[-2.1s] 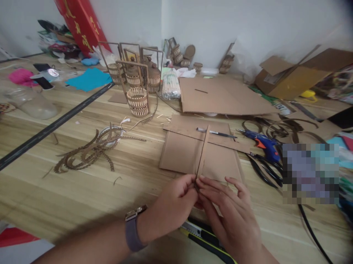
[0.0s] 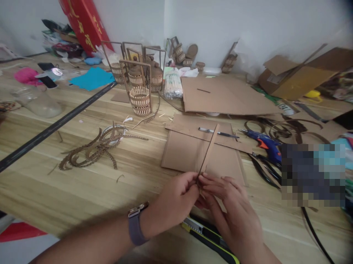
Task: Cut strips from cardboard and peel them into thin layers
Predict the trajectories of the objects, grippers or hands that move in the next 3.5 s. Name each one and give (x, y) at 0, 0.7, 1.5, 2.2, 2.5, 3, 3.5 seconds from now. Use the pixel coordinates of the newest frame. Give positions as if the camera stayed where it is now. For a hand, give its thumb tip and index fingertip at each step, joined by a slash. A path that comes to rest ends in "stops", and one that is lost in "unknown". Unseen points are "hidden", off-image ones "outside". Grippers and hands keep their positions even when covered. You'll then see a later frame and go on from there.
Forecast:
thin brown cardboard strip: (203, 166) (204, 166) (205, 168) (205, 167) (202, 169) (205, 171) (205, 173)
left hand: (202, 185)/(214, 187) (204, 184)/(213, 188) (201, 185)/(210, 193) (205, 183)/(213, 191) (199, 188)/(211, 194) (205, 188)/(215, 193) (203, 189)/(214, 198)
right hand: (207, 192)/(202, 190) (207, 191)/(202, 189) (208, 192)/(202, 191) (209, 192)/(203, 188) (210, 196)/(202, 195) (215, 192)/(207, 191) (212, 194)/(208, 194)

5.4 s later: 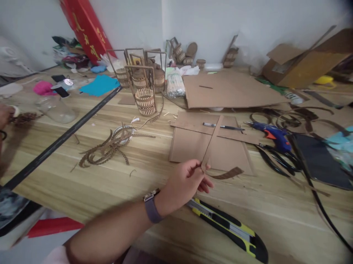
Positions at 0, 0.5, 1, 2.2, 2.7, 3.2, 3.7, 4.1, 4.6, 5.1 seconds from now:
left hand: (210, 166)/(208, 174) (208, 168)/(213, 176) (206, 172)/(214, 180) (205, 176)/(215, 182) (205, 175)/(212, 182) (207, 177)/(214, 183) (205, 178)/(214, 183) (207, 174)/(215, 181) (206, 177)/(214, 183) (207, 176)/(212, 184)

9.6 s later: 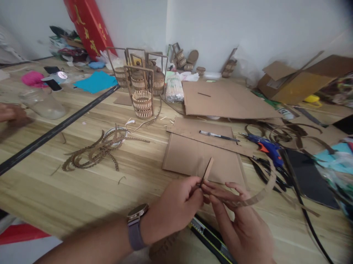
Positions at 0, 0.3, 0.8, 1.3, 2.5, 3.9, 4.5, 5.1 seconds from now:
left hand: (202, 191)/(209, 197) (201, 188)/(208, 194) (200, 190)/(210, 195) (199, 189)/(208, 195) (201, 191)/(204, 201) (204, 193)/(209, 185) (203, 197)/(207, 192) (202, 196)/(207, 194)

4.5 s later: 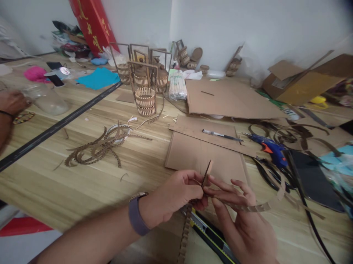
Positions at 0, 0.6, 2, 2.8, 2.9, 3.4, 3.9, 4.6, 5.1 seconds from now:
left hand: (206, 196)/(210, 191) (205, 195)/(210, 193) (203, 187)/(208, 197) (200, 189)/(202, 200) (201, 189)/(204, 199) (211, 188)/(212, 192) (209, 193)/(211, 190) (210, 194)/(212, 191) (206, 196)/(210, 196)

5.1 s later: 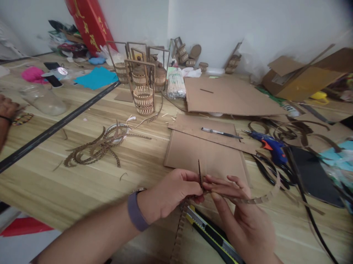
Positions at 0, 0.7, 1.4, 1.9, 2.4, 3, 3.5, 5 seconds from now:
thin brown cardboard strip: (201, 185) (201, 186) (202, 178) stops
left hand: (204, 194)/(208, 194) (199, 197)/(204, 200) (203, 182)/(210, 188) (197, 184)/(202, 189) (202, 182)/(207, 185) (196, 182)/(199, 188) (199, 182)/(202, 186) (196, 182)/(201, 186)

